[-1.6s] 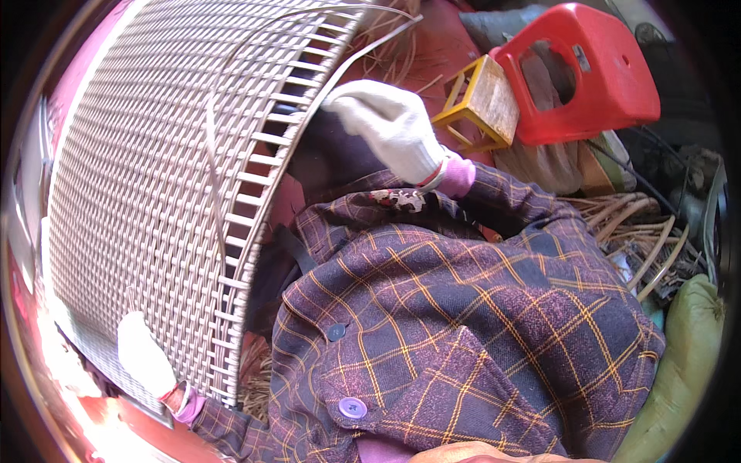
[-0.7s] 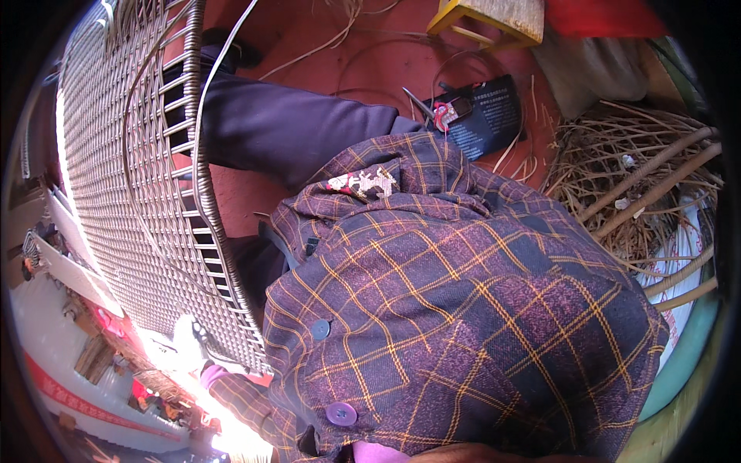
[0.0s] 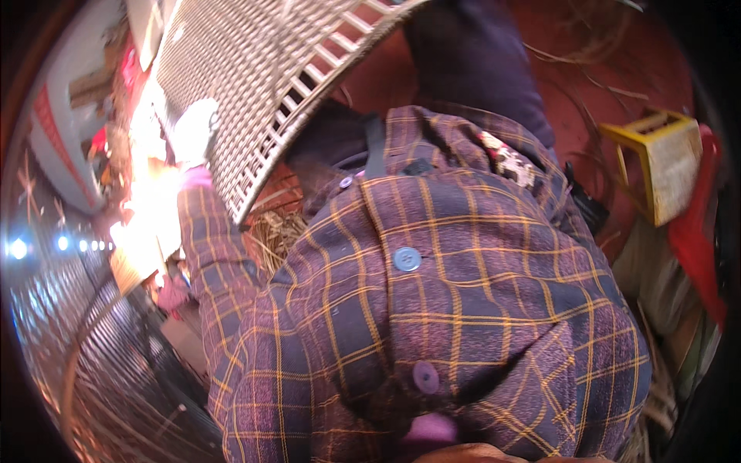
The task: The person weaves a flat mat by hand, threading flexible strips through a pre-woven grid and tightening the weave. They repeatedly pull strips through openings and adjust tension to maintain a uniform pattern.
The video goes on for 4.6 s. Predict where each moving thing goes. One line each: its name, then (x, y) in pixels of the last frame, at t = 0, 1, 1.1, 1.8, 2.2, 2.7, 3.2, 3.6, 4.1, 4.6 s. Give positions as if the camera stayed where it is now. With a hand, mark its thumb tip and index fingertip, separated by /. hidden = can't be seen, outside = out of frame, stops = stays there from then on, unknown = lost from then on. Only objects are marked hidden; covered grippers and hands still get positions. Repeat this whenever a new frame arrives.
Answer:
red-handled scissors: (533, 150) (595, 24) (483, 34) (210, 204) (203, 203) (206, 209) (209, 203) (209, 198) (207, 202) (193, 123)
left hand: (209, 108)/(214, 104) (197, 166)/(194, 174) (209, 173)/(210, 178) (216, 218)/(217, 209) (211, 223)/(212, 214) (215, 221)/(214, 214) (224, 227)/(221, 222) (219, 217)/(218, 213) (218, 201)/(215, 196) (207, 200)/(205, 195)
right hand: (538, 148)/(541, 154) outside outside (209, 197)/(227, 197) (203, 208)/(220, 198) (207, 206)/(221, 204) (212, 195)/(227, 186) (213, 189)/(224, 176) (216, 195)/(221, 188) (196, 128)/(214, 113)

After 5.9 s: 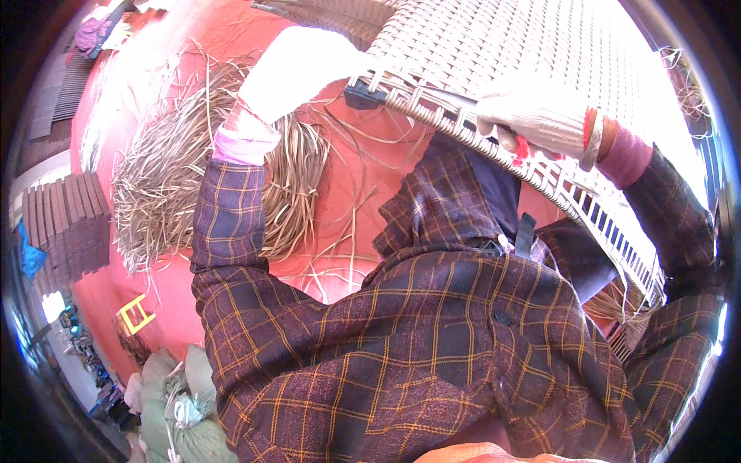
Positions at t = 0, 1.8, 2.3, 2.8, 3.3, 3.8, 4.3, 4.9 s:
red-handled scissors: (477, 106) (527, 137) (487, 114) (457, 106) (452, 105) (556, 121) (510, 114) (463, 110)
long flat wicker strip: (388, 69) hidden (408, 81) (423, 86) (417, 82) (505, 96) (474, 97) (444, 99)
left hand: (346, 70)/(362, 61) (419, 70)/(438, 61) (376, 74)/(386, 66) (386, 83)/(400, 75) (375, 78)/(392, 68) (462, 85)/(486, 74) (413, 91)/(431, 84) (429, 93)/(411, 91)
right hand: (480, 113)/(490, 132) (528, 125)/(532, 155) (492, 116)/(510, 134) (461, 103)/(463, 101) (459, 108)/(458, 104) (550, 120)/(552, 143) (545, 159)/(534, 138) (470, 120)/(477, 121)

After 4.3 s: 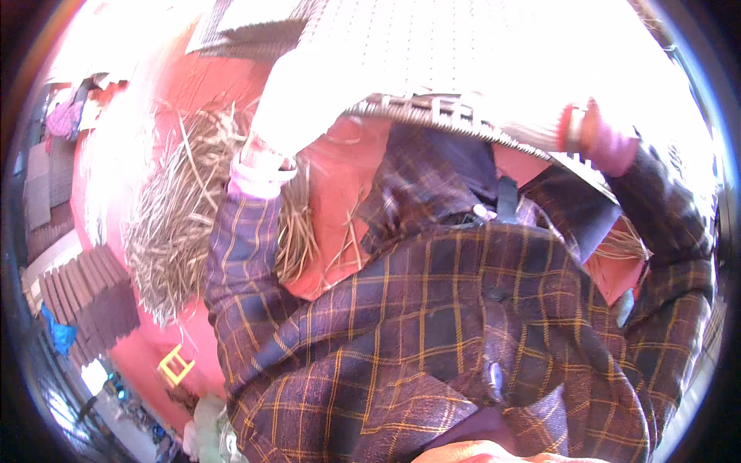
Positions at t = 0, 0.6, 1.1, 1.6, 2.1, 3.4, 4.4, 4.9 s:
red-handled scissors: (446, 84) (405, 96) (462, 88) (526, 85) (590, 91) (504, 121) (474, 113) (471, 114)
long flat wicker strip: (402, 81) (379, 93) (393, 89) (407, 85) (477, 101) (439, 105) (434, 101) (445, 101)
left hand: (344, 97)/(357, 85) (361, 93)/(344, 97) (342, 102)/(344, 96) (399, 93)/(393, 85) (446, 99)/(468, 83) (402, 98)/(415, 86) (392, 108)/(411, 97) (423, 103)/(442, 92)
right hand: (501, 116)/(485, 99) (413, 103)/(423, 102) (421, 105)/(435, 102) (419, 99)/(423, 97) (582, 88)/(572, 99) (526, 141)/(517, 123) (471, 98)/(474, 100) (462, 102)/(460, 98)

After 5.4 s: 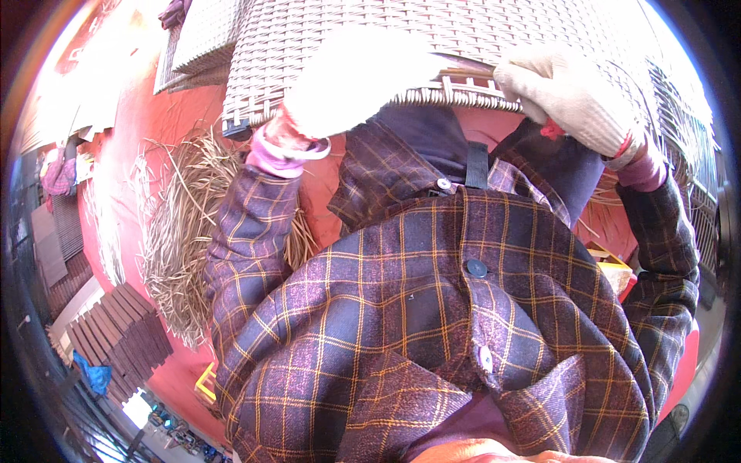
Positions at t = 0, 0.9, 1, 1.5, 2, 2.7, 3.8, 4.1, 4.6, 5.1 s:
red-handled scissors: (500, 76) (539, 70) (543, 69) (562, 67) (569, 84) (559, 94) (464, 91) hidden hidden hidden
long flat wicker strip: (461, 67) (414, 75) (414, 75) (514, 72) (523, 64) (564, 62) (458, 76) (454, 77) (448, 72) (444, 71)
left hand: (401, 82)/(425, 60) (370, 99)/(379, 81) (384, 92)/(397, 77) (452, 89)/(471, 72) (469, 85)/(478, 70) (511, 79)/(542, 72) (400, 97)/(420, 84) (411, 103)/(423, 84) (407, 90)/(416, 76) (410, 89)/(419, 75)
right hand: (505, 80)/(524, 102) (453, 85)/(441, 68) (450, 89)/(438, 73) (571, 69)/(571, 94) (588, 44)/(574, 65) (595, 58)/(576, 68) (490, 84)/(502, 83) (472, 89)/(482, 83) (469, 80)/(481, 78) (472, 83)/(470, 75)

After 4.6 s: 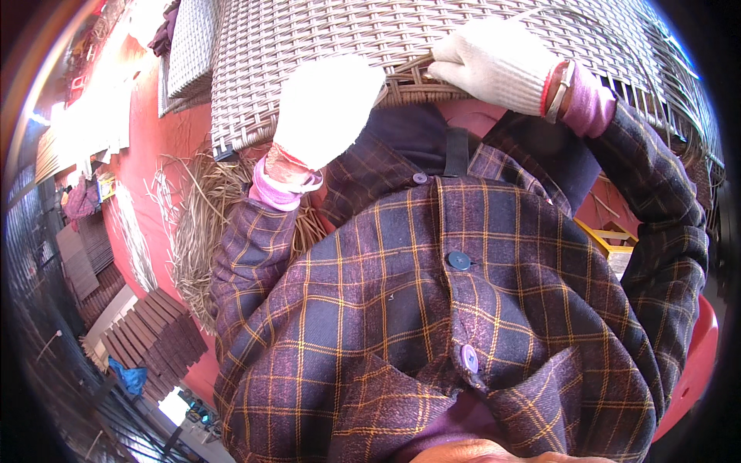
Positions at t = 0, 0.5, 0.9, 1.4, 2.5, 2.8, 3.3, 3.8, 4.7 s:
red-handled scissors: hidden hidden hidden (556, 65) (491, 10) stops
long flat wicker strip: (410, 65) (406, 64) (410, 62) (449, 56) (420, 63) (376, 73) (473, 58) (428, 61) (438, 57)
left hand: (369, 92)/(375, 76) (373, 90)/(379, 74) (384, 90)/(384, 82) (331, 83)/(338, 66) (396, 73)/(405, 46) (372, 98)/(343, 53) (380, 110)/(350, 56) (384, 112)/(354, 56) (349, 85)/(345, 52)
right hand: (434, 69)/(451, 64) (441, 71)/(440, 62) (430, 67)/(443, 60) (558, 69)/(574, 91) (425, 82)/(412, 65) (404, 86)/(403, 97) unknown

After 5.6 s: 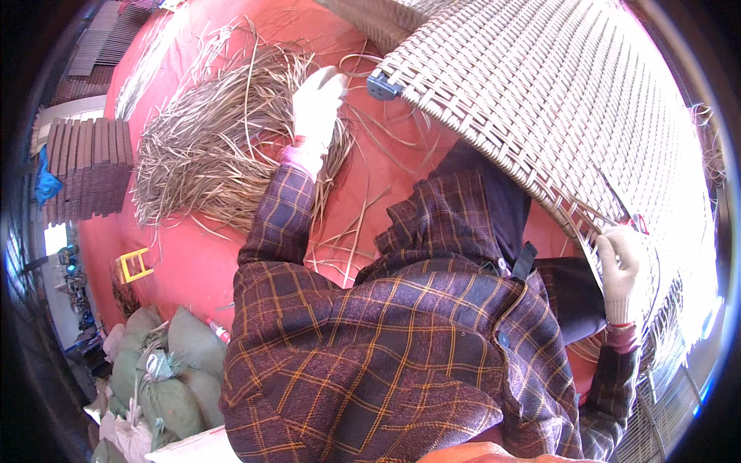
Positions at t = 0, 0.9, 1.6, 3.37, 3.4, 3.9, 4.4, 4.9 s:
long flat wicker strip: (357, 58) (359, 44) (376, 56) (548, 180) (551, 182) (574, 209) (561, 202) (570, 219)
left hand: (342, 79)/(339, 73) (354, 71)/(348, 75) (352, 96)/(360, 87) (387, 47)/(386, 63) (386, 45)/(382, 63) (394, 56)/(386, 64) (392, 48)/(393, 66) (380, 47)/(389, 55)
right hand: (602, 240)/(606, 243) (597, 220)/(600, 234) (591, 240)/(598, 228) (582, 217)/(574, 222) (578, 212)/(566, 220) (618, 196)/(605, 204) (560, 244)/(577, 214) (580, 237)/(586, 232)

